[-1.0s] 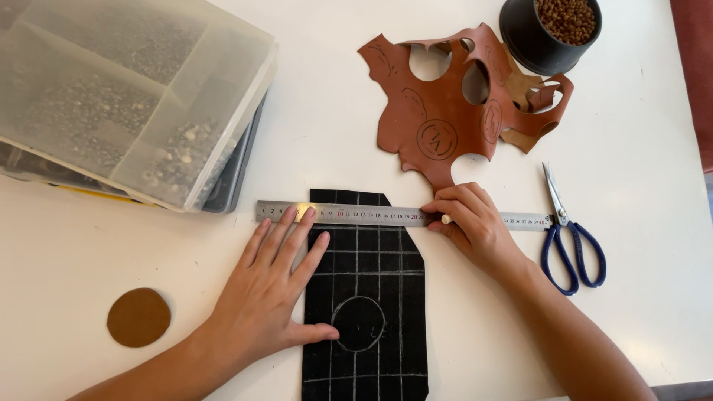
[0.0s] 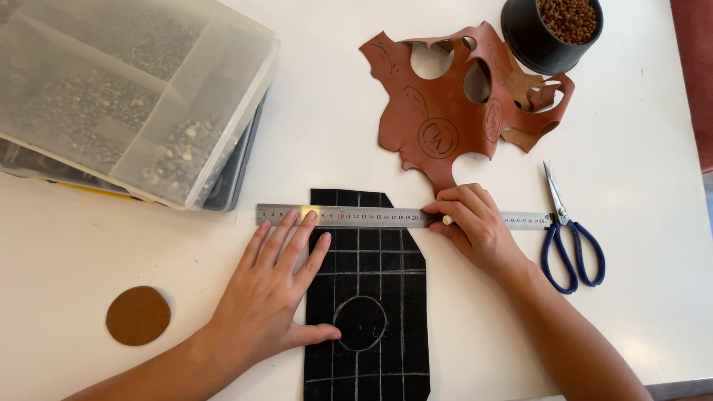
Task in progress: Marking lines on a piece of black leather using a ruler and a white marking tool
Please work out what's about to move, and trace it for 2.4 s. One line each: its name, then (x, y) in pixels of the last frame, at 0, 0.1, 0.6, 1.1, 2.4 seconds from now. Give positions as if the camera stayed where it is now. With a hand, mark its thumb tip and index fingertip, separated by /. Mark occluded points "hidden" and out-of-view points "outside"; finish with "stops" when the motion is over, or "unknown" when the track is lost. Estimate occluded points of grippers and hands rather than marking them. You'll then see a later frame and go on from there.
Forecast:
white marking tool: (447, 221) (446, 221) (442, 213) (330, 147) (386, 155)
right hand: (431, 221)/(429, 207) (430, 222)/(429, 207) (443, 214)/(425, 197) (314, 194)/(315, 196) (376, 203)/(377, 204)

